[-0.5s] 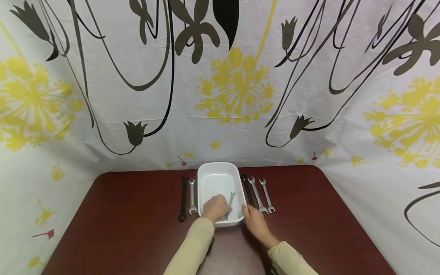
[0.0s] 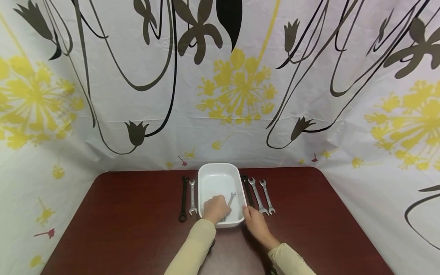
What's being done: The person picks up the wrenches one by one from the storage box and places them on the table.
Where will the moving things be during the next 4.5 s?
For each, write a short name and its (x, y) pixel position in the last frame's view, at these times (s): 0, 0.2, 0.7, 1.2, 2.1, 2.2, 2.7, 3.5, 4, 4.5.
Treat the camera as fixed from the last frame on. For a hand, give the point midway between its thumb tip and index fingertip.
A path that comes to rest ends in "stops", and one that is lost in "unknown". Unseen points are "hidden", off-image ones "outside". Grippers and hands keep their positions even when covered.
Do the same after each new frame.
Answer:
small silver wrench: (229, 205) (229, 204) (228, 204) (227, 202) (228, 195) (228, 193) (218, 179) (187, 185) (179, 193) (176, 197)
left hand: (230, 210) (230, 210) (230, 210) (229, 209) (232, 201) (232, 198) (221, 186) (192, 188) (183, 195) (182, 199)

